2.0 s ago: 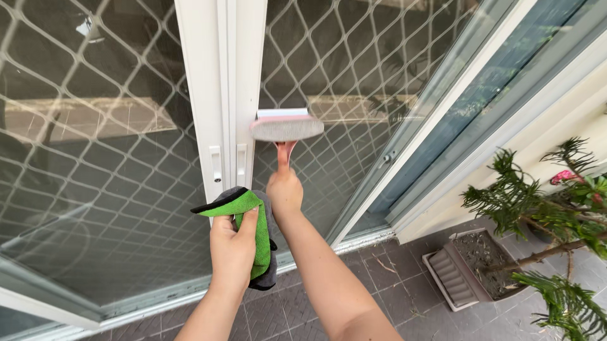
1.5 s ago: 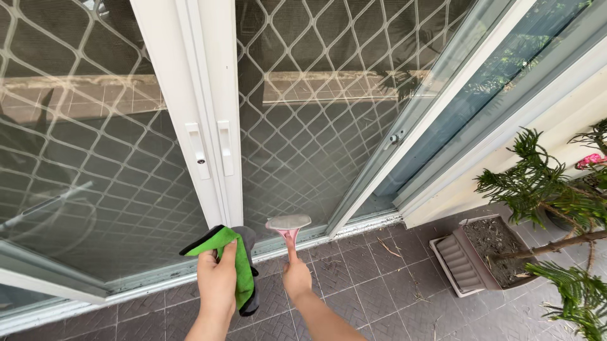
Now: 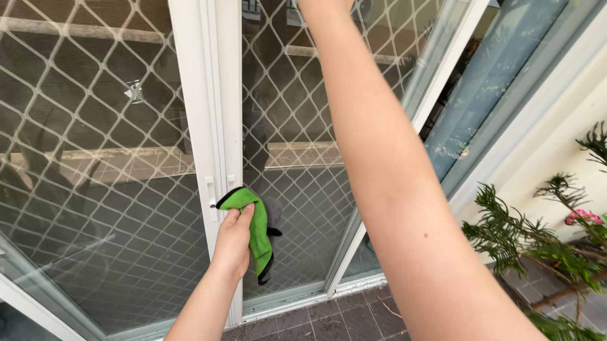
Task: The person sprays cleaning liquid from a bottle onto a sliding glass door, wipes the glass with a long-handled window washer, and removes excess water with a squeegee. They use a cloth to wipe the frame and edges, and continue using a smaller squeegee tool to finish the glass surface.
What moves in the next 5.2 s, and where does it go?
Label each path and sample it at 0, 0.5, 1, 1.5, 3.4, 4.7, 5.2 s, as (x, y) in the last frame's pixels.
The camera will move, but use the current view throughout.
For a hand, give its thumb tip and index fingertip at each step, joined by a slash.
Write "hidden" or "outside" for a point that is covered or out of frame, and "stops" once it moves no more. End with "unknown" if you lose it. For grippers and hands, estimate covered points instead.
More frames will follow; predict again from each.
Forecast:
small pink squeegee with gray pad: (314, 206) (296, 176) (278, 145) (271, 214) hidden (337, 271) (419, 134)
green and gray cloth: (256, 225) (262, 219) (251, 277) (247, 298) (266, 227) (322, 249) (352, 233)
left hand: (248, 206)/(258, 203) (253, 201)/(263, 199) (242, 257)/(251, 254) (238, 280)/(246, 280) (263, 213)/(269, 209) (323, 234)/(327, 235) (353, 215)/(354, 215)

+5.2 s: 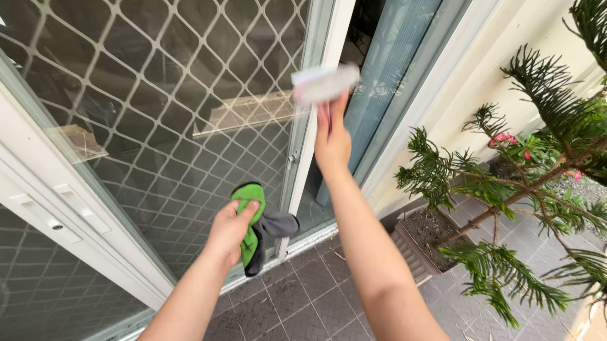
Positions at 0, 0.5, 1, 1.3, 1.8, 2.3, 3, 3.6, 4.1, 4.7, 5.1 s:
small pink squeegee with gray pad: (324, 95) (313, 31) (286, 243) (314, 240) (295, 182) (279, 184) (260, 187) (290, 244) (275, 204) outside outside
green and gray cloth: (256, 225) (236, 221) (247, 252) (264, 238) (261, 224) (214, 210) (226, 226) (258, 232) (227, 253) outside outside
left hand: (255, 204)/(260, 203) (232, 197)/(238, 196) (246, 234)/(247, 233) (261, 218)/(265, 222) (264, 201)/(269, 205) (212, 189)/(221, 193) (226, 215)/(231, 217) (259, 217)/(264, 219) (224, 234)/(228, 232) outside outside
right hand: (323, 118)/(348, 95) (308, 59)/(332, 34) (295, 252)/(297, 232) (315, 258)/(322, 239) (301, 200)/(307, 179) (261, 7)/(268, 12) (259, 210)/(266, 194) (297, 254)/(310, 230) (270, 221)/(280, 198) outside outside

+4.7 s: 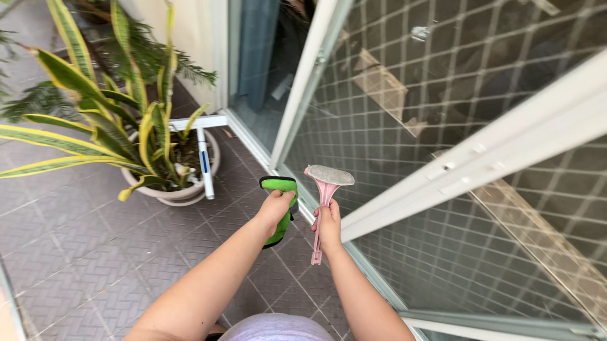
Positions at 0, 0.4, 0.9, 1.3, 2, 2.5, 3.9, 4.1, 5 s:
small pink squeegee with gray pad: (326, 189) (234, 181) (193, 174) (186, 161) (192, 162) (203, 155) (350, 218) (349, 230) (373, 210)
green and gray cloth: (283, 207) (210, 207) (173, 173) (171, 166) (202, 160) (185, 159) (335, 221) (334, 233) (361, 216)
white long-handled window washer: (203, 152) (203, 152) (203, 152) (203, 152) (242, 130) (254, 123) (361, 204) (358, 219) (379, 198)
small spray bottle with orange label: (182, 171) (182, 171) (182, 171) (182, 171) (198, 159) (231, 165) (367, 306) (379, 313) (399, 265)
left hand: (292, 192)/(293, 193) (220, 188)/(221, 191) (193, 180)/(186, 175) (186, 171)/(180, 171) (196, 169)/(189, 164) (210, 164)/(191, 162) (364, 251)/(361, 236) (360, 264)/(359, 248) (388, 244)/(381, 229)
right hand: (323, 206)/(324, 197) (235, 193)/(233, 190) (206, 180)/(202, 180) (187, 177)/(190, 177) (221, 167)/(224, 164) (241, 165)/(246, 164) (420, 323)/(413, 316) (447, 333)/(433, 321) (443, 257)/(446, 252)

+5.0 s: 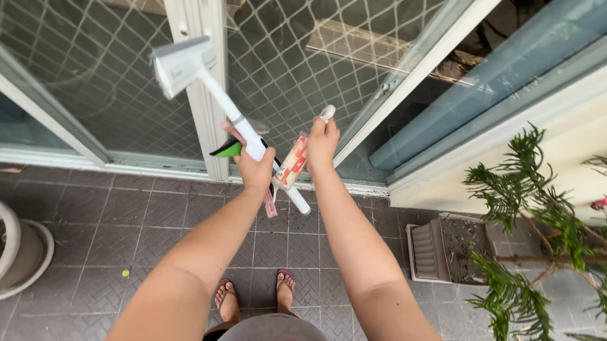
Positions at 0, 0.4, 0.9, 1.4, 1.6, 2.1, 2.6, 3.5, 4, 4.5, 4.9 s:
small pink squeegee with gray pad: (233, 133) (242, 96) (274, 125) (258, 156) (255, 159) hidden hidden (222, 161) (226, 163) (230, 165) hidden
green and gray cloth: (229, 149) (236, 115) (262, 142) (259, 175) (257, 179) (221, 163) (218, 168) (201, 173) (198, 178) (206, 173) (197, 183)
white long-handled window washer: (237, 120) (251, 88) (271, 128) (266, 151) (262, 156) (246, 150) (250, 161) (230, 156) (228, 163) (238, 161) (226, 165)
small spray bottle with orange label: (295, 159) (326, 129) (338, 144) (297, 112) (285, 103) (324, 119) (331, 129) (277, 128) (299, 121) (293, 130) (265, 138)
left hand: (272, 151)/(257, 144) (283, 119)/(266, 114) (307, 143)/(286, 140) (302, 166)/(276, 168) (297, 169)/(272, 170) (269, 171)/(245, 164) (264, 184)/(243, 176) (255, 171)/(236, 170) (251, 177)/(232, 176) (259, 177)/(239, 173) (250, 179)/(231, 178)
right hand: (319, 119)/(318, 114) (334, 80)/(329, 83) (334, 114)/(338, 115) (290, 110)/(295, 107) (279, 105)/(283, 101) (321, 108)/(325, 110) (337, 107)/(338, 113) (250, 119)/(253, 112) (292, 115)/(296, 118) (287, 130)/(295, 127) (236, 131)/(243, 129)

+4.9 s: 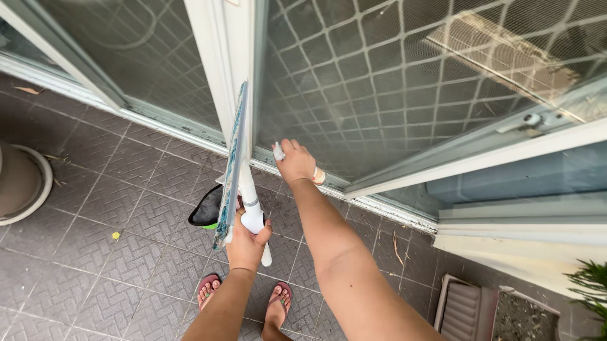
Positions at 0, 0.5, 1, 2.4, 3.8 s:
green and gray cloth: (206, 210) (203, 208) (252, 202) (189, 190) (240, 191)
white long-handled window washer: (248, 194) (245, 196) (291, 199) (224, 183) (270, 198)
small spray bottle with orange label: (305, 168) (304, 178) (356, 171) (285, 177) (303, 186)
left hand: (271, 222)/(250, 211) (271, 222)/(252, 211) (306, 229)/(295, 215) (244, 210)/(224, 192) (275, 221)/(267, 207)
right hand: (273, 149)/(282, 148) (272, 165)/(278, 155) (350, 166)/(359, 168) (255, 162)/(258, 152) (298, 183)/(304, 180)

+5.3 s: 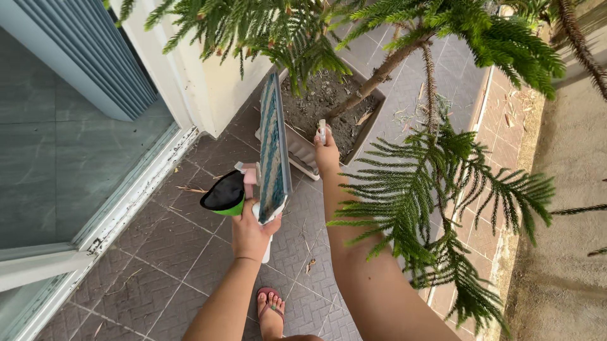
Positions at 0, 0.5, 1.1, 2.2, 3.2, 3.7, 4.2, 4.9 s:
small pink squeegee with gray pad: (249, 178) (251, 166) (59, 225) hidden hidden hidden hidden outside
green and gray cloth: (225, 195) (225, 182) (39, 273) hidden hidden hidden outside outside
white long-handled window washer: (271, 180) (274, 170) (98, 224) hidden hidden hidden hidden hidden
small spray bottle with orange label: (322, 133) (321, 142) (305, 151) (305, 151) (305, 151) hidden hidden hidden
left hand: (280, 216)/(256, 199) (284, 208)/(259, 189) (161, 281)/(127, 254) unknown
right hand: (315, 138)/(322, 129) (307, 162)/(323, 145) (169, 300)/(164, 270) unknown

